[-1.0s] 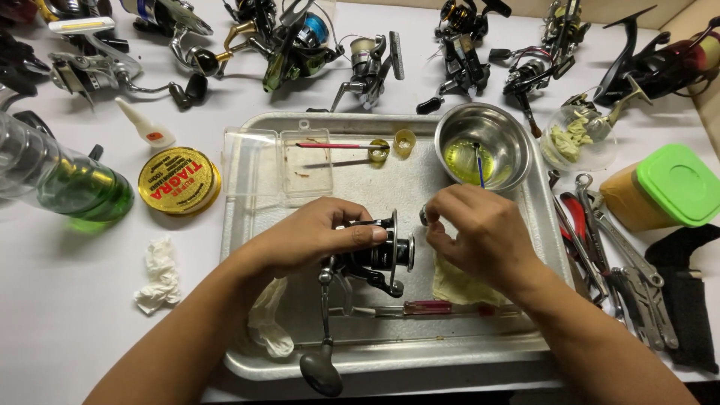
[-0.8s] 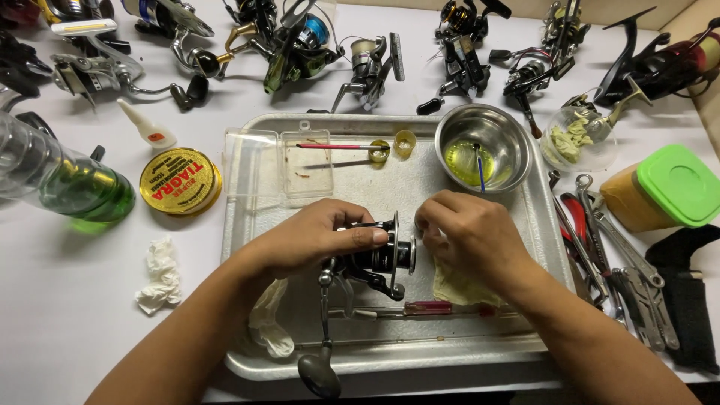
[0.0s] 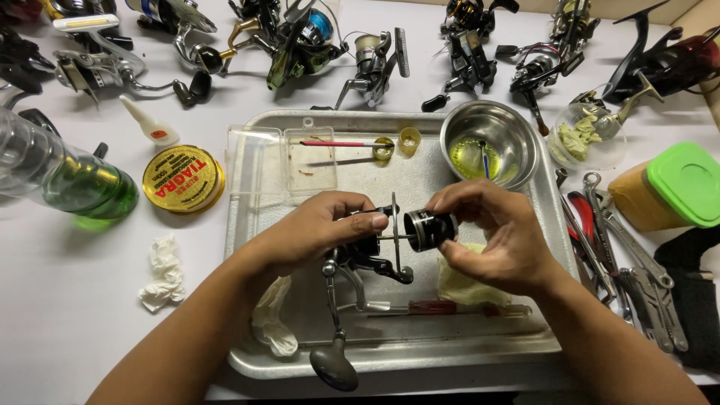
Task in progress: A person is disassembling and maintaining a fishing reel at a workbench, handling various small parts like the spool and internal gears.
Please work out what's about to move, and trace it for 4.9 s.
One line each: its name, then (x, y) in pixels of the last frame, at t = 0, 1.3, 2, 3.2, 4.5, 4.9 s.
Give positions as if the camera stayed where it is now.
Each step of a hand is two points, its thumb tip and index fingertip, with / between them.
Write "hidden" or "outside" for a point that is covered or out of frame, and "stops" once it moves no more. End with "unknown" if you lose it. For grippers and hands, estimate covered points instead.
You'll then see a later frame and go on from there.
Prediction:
black spinning reel body with crank handle: (358, 250) (345, 241) (351, 234) (347, 223) (356, 218) (364, 209)
black and silver reel spool: (430, 230) (460, 214) (487, 200) (486, 186) (430, 183) (421, 184)
left hand: (382, 217)/(377, 234) (366, 198)/(387, 223) (363, 185)/(372, 211) (366, 182)/(365, 215) (365, 182)/(359, 196) (373, 201)/(361, 195)
right hand: (435, 244)/(437, 208) (473, 228)/(480, 186) (506, 225)/(482, 175) (479, 203)/(483, 160) (425, 195)/(424, 165) (422, 197)/(419, 172)

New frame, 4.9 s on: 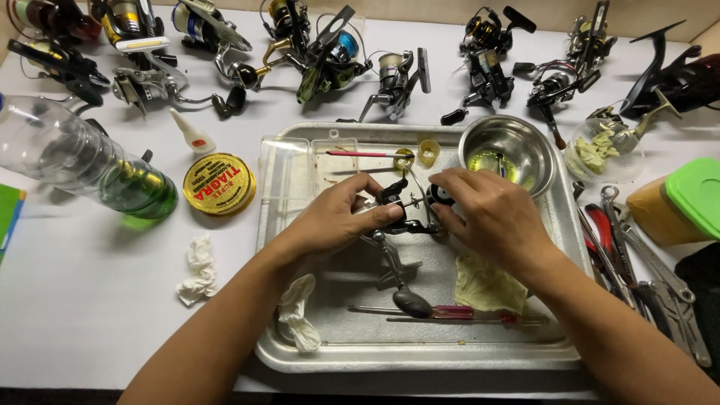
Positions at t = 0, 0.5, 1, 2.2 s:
black spinning reel body with crank handle: (388, 216) (398, 220) (396, 222) (400, 233)
crumpled white tissue: (297, 313) (297, 313) (297, 313) (348, 380)
left hand: (396, 209)/(384, 202) (391, 210)/(393, 207) (377, 208)/(379, 199) (345, 363)/(350, 361)
right hand: (442, 207)/(439, 182) (469, 210)/(475, 183) (512, 187)/(520, 174) (554, 218)/(567, 204)

